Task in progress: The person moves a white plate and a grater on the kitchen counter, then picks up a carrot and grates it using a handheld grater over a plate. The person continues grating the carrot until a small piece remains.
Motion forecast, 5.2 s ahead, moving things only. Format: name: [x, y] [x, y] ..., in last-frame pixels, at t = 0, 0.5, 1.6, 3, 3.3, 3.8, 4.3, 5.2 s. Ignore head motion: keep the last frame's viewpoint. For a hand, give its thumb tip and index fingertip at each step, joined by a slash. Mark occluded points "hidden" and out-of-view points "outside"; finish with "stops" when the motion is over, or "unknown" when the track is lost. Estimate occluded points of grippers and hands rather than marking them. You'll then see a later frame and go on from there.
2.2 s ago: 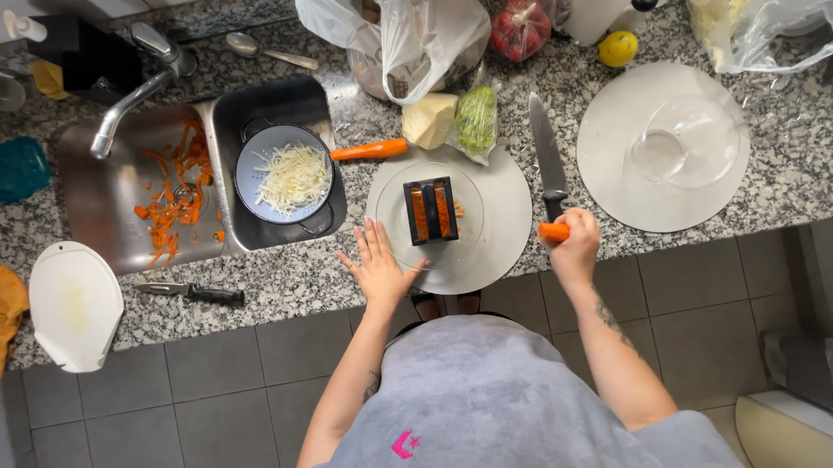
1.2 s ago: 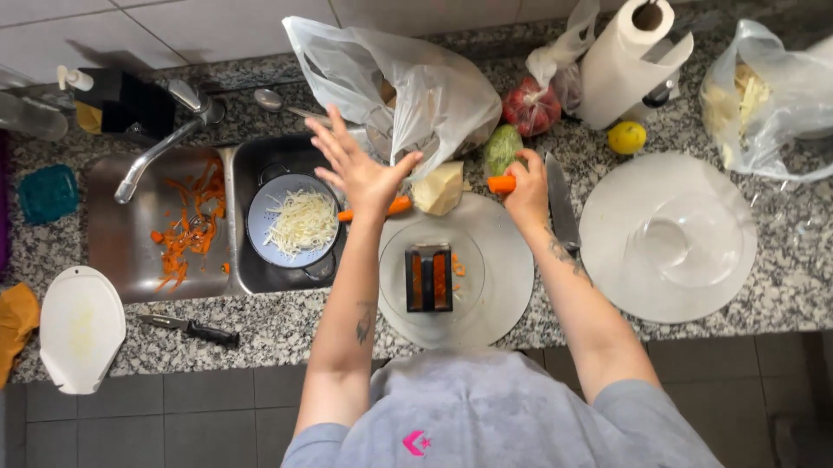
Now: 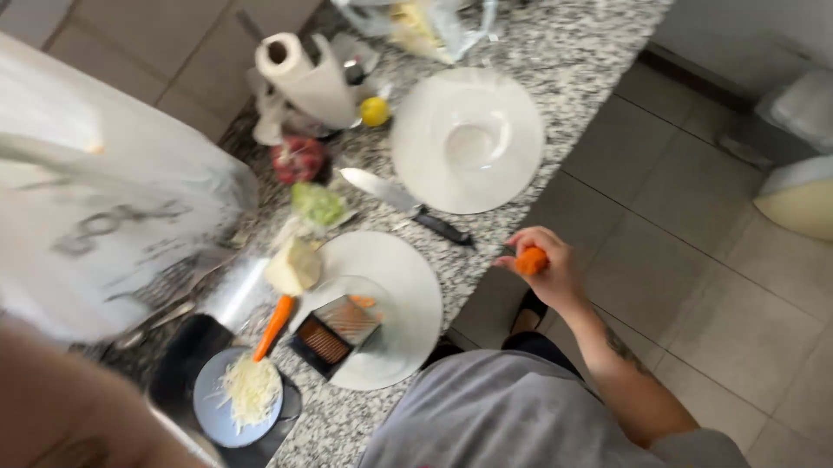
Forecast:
short peeled carrot piece: [530, 261] [818, 226] outside [597, 366] [506, 341] [370, 266] [308, 216] [344, 247]
white plastic shopping bag: [379, 184] [601, 131] [691, 123] stops
long whole peeled carrot: [275, 326] [275, 326] [275, 326] [275, 326] [275, 326] [275, 326] [275, 326] [255, 318]
white cabbage wedge: [294, 265] [294, 265] [294, 265] [294, 265] [294, 265] [294, 265] [276, 264] [231, 233]
bagged green lettuce: [319, 204] [319, 204] [319, 204] [319, 204] [319, 204] [319, 204] [302, 200] [240, 188]
right hand: [496, 258]/[520, 261] [774, 220]/[799, 223] outside [609, 377]/[588, 359] [508, 362]/[501, 344] [377, 279]/[381, 263] [304, 232]/[312, 217] [342, 256]/[342, 244]

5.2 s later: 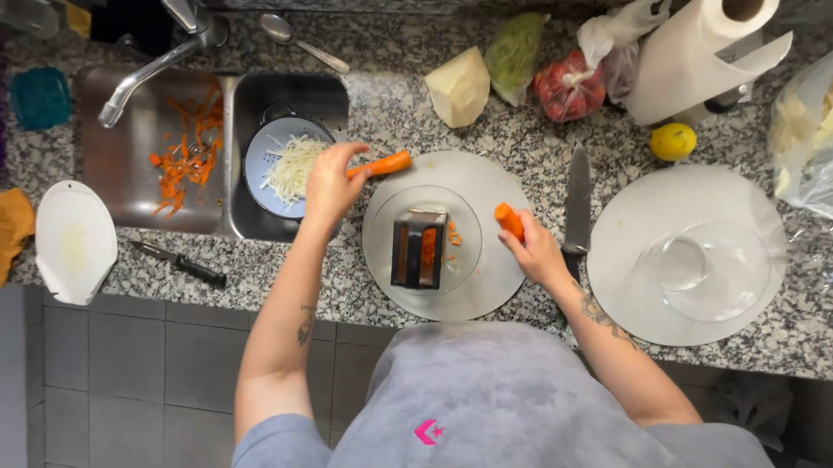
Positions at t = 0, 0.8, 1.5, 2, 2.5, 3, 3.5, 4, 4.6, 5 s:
short peeled carrot piece: [510, 222] [508, 260] [495, 230] [467, 207] stops
box grater with black handle: [419, 250] [419, 250] [419, 250] [433, 212] stops
long whole peeled carrot: [381, 165] [381, 144] stops
left hand: [372, 166]/[370, 142] [391, 288]/[367, 247] [464, 257]/[453, 211] [447, 235]/[431, 224] stops
right hand: [501, 229]/[510, 215] [495, 271]/[509, 253] [492, 229]/[498, 214] [466, 198]/[472, 201] [463, 197]/[467, 202] [462, 194]/[468, 199] stops

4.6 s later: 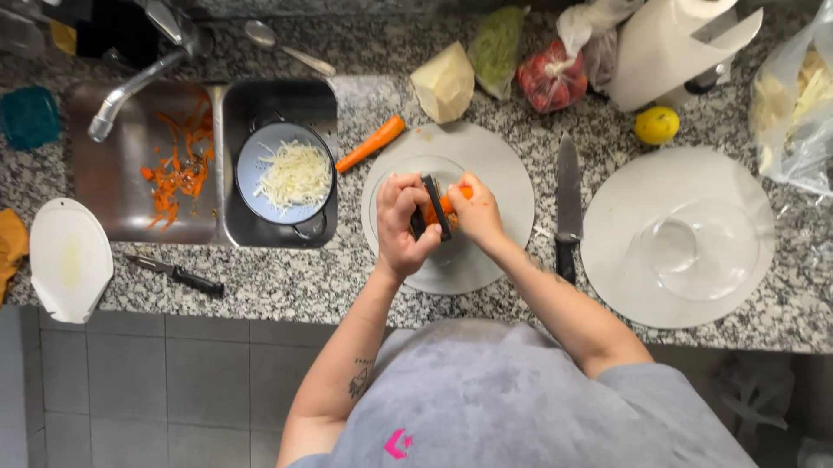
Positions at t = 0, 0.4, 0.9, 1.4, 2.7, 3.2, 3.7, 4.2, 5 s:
short peeled carrot piece: [456, 198] [458, 198] [456, 194] [454, 189] [448, 206] [423, 213] [436, 202] stops
box grater with black handle: [431, 209] [430, 210] [431, 208] [432, 205] [408, 236] [353, 253] [375, 243] [371, 238] [374, 230]
left hand: [443, 228]/[425, 217] [440, 228]/[423, 216] [440, 227]/[423, 217] [440, 230]/[423, 219] [435, 237]/[408, 222] [399, 255]/[362, 242] [401, 248]/[370, 243] [402, 248]/[370, 243] [409, 246]/[379, 239]
right hand: [452, 187]/[458, 197] [451, 185]/[457, 198] [450, 184]/[453, 194] [450, 182]/[455, 191] [440, 187]/[446, 193] [406, 202]/[424, 201] [421, 192]/[435, 195] stops

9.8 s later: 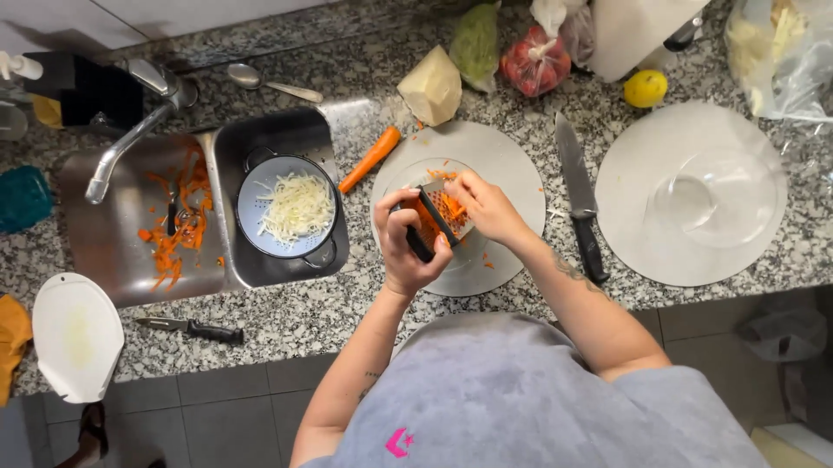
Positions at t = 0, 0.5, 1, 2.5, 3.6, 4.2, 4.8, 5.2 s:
short peeled carrot piece: [454, 196] [466, 195] [459, 200] [455, 200] [444, 206] [444, 212] stops
box grater with black handle: [436, 216] [437, 215] [434, 215] [431, 213] [423, 222] [421, 225] [423, 225] [422, 218]
right hand: [449, 186]/[454, 195] [462, 201]/[463, 179] [453, 196]/[455, 191] [450, 194]/[454, 199] [443, 192]/[448, 199] [438, 197]/[445, 205] [443, 194]/[453, 203] [439, 195]/[451, 209]

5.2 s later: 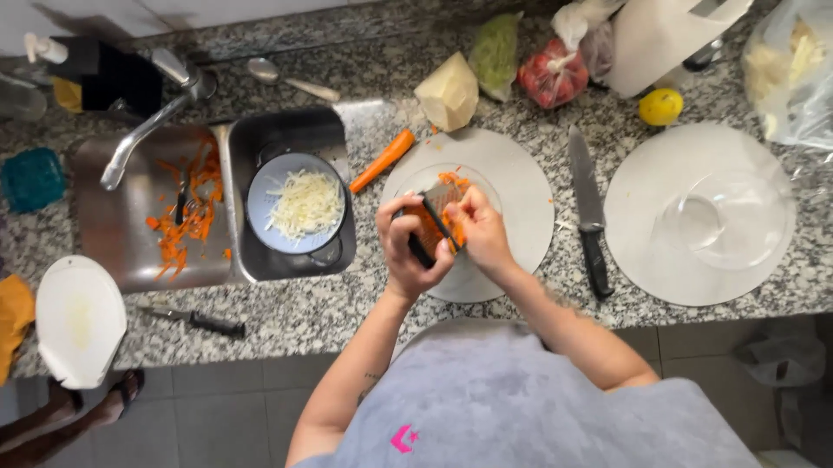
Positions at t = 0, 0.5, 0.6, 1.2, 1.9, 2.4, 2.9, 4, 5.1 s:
short peeled carrot piece: [457, 224] [466, 212] [469, 217] [481, 211] [477, 215] [472, 214] [466, 214] [522, 184] [508, 181]
box grater with black handle: [436, 222] [440, 222] [441, 225] [441, 224] [443, 222] [441, 224] [443, 223] [447, 225] [383, 230]
left hand: [449, 241]/[420, 238] [450, 243]/[420, 238] [449, 244]/[420, 238] [447, 245]/[417, 240] [449, 245]/[419, 240] [451, 244]/[420, 238] [452, 243]/[421, 238] [450, 243]/[420, 239] [389, 256]/[354, 260]
right hand: [452, 200]/[463, 215] [457, 202]/[466, 210] [457, 206]/[463, 207] [479, 207]/[477, 200] [473, 212]/[474, 214] [467, 209]/[472, 212] [464, 208]/[469, 211] [520, 185]/[524, 186] [454, 242]/[441, 224]

